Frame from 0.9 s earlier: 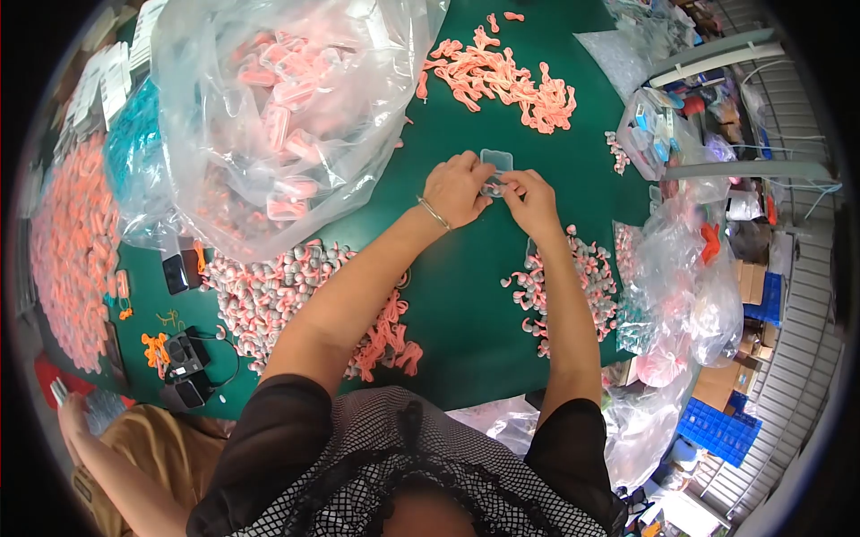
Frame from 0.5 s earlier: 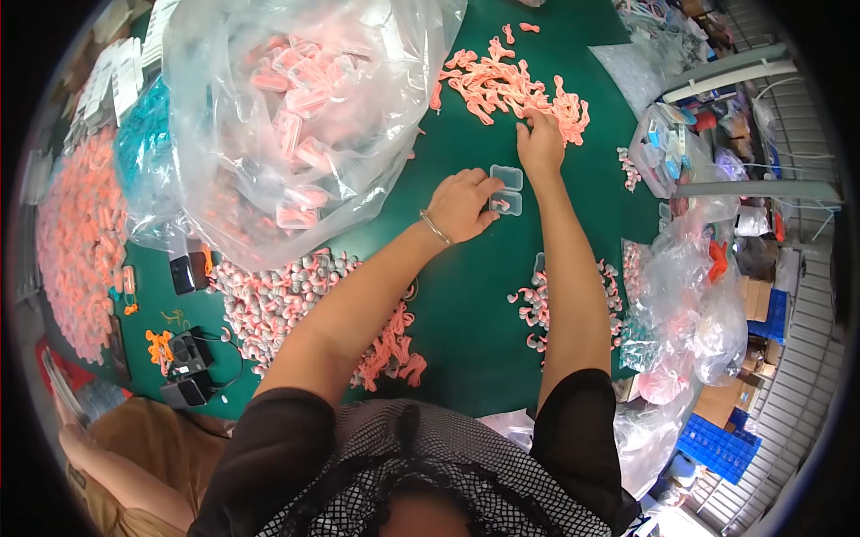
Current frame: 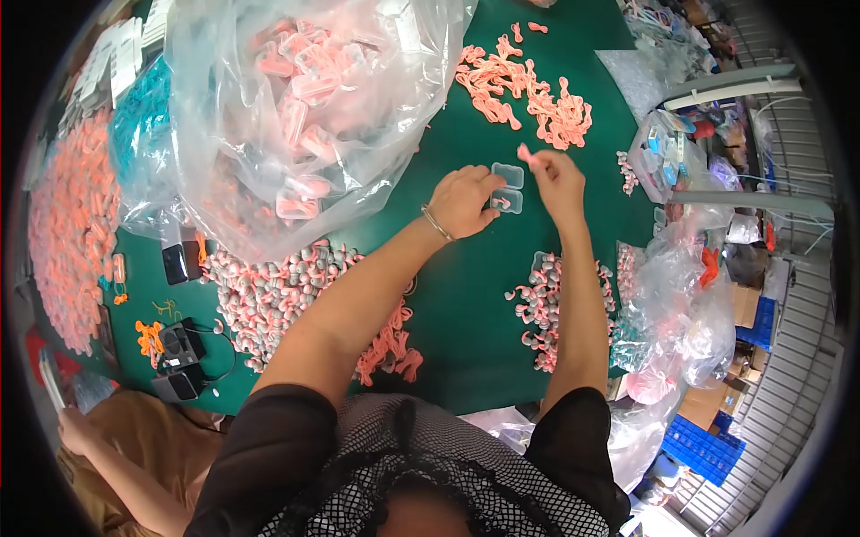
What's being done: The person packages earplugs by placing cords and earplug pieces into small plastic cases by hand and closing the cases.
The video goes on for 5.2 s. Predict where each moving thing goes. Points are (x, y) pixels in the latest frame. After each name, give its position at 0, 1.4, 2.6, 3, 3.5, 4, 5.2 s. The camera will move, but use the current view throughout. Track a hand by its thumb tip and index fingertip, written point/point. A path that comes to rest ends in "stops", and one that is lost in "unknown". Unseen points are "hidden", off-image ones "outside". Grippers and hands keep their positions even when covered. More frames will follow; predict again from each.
small clear plastic case: (507, 188) (512, 204) (320, 83) hidden hidden hidden hidden
coiled pink cord: (529, 157) (504, 205) hidden hidden hidden hidden hidden
left hand: (493, 214)/(502, 186) (497, 216)/(512, 185) (326, 98)/(323, 74) (317, 383)/(322, 375) (301, 412)/(302, 404) (301, 414)/(301, 406) (330, 436)/(337, 435)
right hand: (534, 163)/(539, 159) (520, 208)/(526, 192) (455, 269)/(450, 259) (450, 267)/(446, 254) (425, 237)/(420, 219) (405, 272)/(392, 260) (393, 458)/(392, 454)

